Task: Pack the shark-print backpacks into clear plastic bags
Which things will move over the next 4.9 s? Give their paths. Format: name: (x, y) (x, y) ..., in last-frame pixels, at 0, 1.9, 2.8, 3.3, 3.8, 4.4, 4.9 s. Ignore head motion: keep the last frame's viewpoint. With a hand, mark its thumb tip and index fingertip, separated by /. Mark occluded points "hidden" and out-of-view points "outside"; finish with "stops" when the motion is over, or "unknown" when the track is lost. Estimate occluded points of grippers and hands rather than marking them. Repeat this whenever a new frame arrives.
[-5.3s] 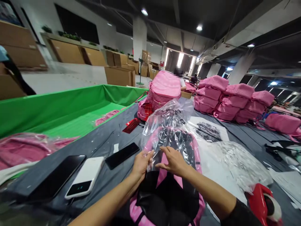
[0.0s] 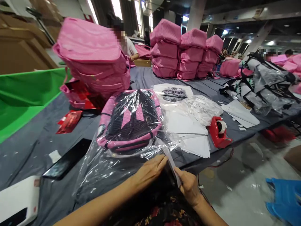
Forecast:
pink and black backpack: (132, 119) (132, 119) (137, 123) stops
clear plastic bag: (128, 133) (133, 134) (146, 132) (146, 138) stops
right hand: (180, 178)/(173, 168) (182, 149)/(181, 151) (187, 154)/(191, 158) (199, 155)/(202, 156) (198, 147)/(199, 149) (189, 144)/(193, 150) (190, 144)/(194, 149)

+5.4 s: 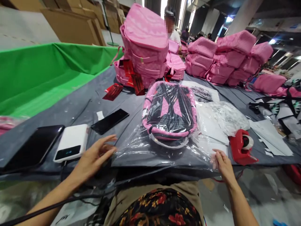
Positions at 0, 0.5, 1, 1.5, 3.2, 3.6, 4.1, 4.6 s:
clear plastic bag: (168, 126) (170, 123) (169, 121) (170, 120) (171, 117) (171, 118) (169, 117) (168, 115)
strip of clear tape: hidden hidden hidden hidden (252, 155) (257, 163) (192, 135) (189, 125)
left hand: (115, 149)/(117, 140) (119, 147)/(127, 146) (142, 133)/(140, 125) (168, 145)/(164, 144) (174, 134)/(163, 137) (173, 133)/(163, 137) (170, 131)/(165, 136) (169, 131)/(164, 137)
right hand: (216, 152)/(214, 151) (217, 155)/(212, 153) (216, 142)/(211, 143) (217, 142)/(211, 143) (252, 151)/(249, 157) (258, 162)/(259, 170) (193, 137)/(199, 140) (185, 128)/(188, 127)

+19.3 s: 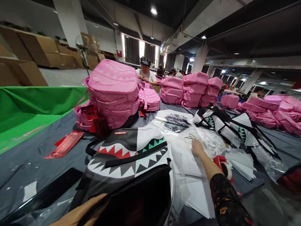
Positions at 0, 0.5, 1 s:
small white desiccant packet: (193, 139) (194, 138) outside
right hand: (193, 147)/(191, 140) (191, 137)/(192, 136) outside

